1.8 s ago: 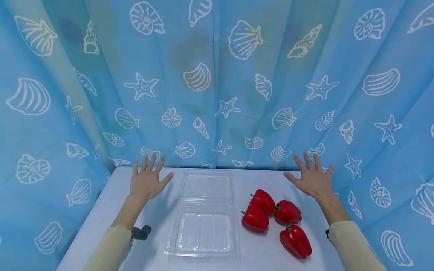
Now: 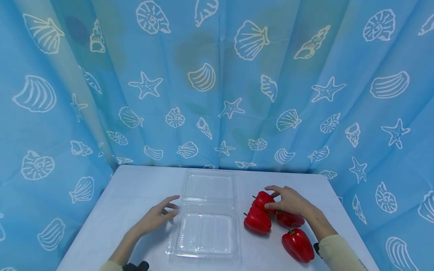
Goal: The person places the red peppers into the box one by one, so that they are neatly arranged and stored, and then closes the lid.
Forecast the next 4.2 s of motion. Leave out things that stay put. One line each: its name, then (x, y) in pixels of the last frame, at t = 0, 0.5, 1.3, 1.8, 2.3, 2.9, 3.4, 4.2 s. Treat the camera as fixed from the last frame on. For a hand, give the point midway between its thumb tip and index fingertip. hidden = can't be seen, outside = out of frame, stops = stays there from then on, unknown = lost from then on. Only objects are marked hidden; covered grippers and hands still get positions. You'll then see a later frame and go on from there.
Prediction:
red bell pepper: (264, 202) (265, 202) (265, 202) (266, 197) (262, 195) (255, 192) (248, 192) (233, 200)
right hand: (269, 197) (268, 199) (268, 199) (269, 194) (266, 190) (260, 188) (253, 188) (239, 196)

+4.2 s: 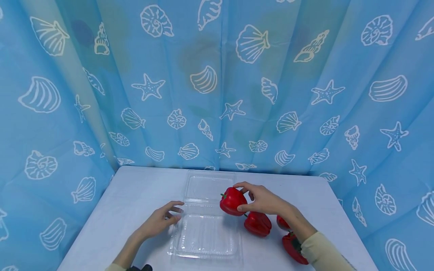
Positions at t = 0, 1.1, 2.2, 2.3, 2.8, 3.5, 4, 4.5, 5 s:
red bell pepper: (233, 202) (228, 211) (224, 218) stops
right hand: (239, 197) (233, 206) (228, 214) (228, 215) (227, 215) (227, 215) (227, 214) (227, 214) (232, 212)

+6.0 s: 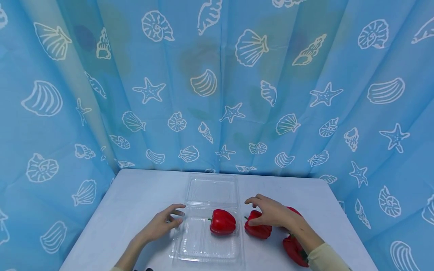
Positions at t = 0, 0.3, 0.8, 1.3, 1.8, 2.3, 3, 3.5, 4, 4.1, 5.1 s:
red bell pepper: (258, 225) (258, 225) (258, 225) (258, 226) (259, 226) (258, 225) (257, 225) (257, 224) (257, 221) (256, 219) (254, 214)

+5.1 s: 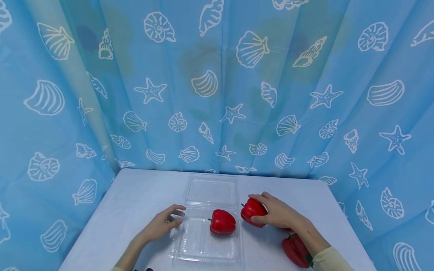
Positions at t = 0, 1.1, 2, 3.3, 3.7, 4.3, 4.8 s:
red bell pepper: (254, 213) (252, 209) (248, 212) (240, 220) (236, 223) (232, 229) (228, 233)
right hand: (254, 208) (253, 205) (249, 207) (241, 215) (238, 218) (234, 223) (230, 228)

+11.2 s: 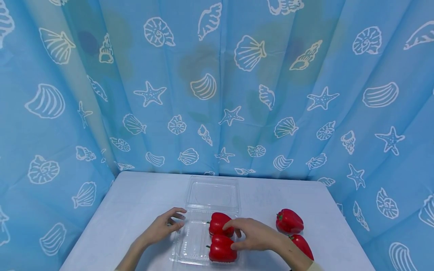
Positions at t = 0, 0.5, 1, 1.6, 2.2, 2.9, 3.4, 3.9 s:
right hand: (232, 238) (253, 230) (287, 229) (298, 234) (297, 238) stops

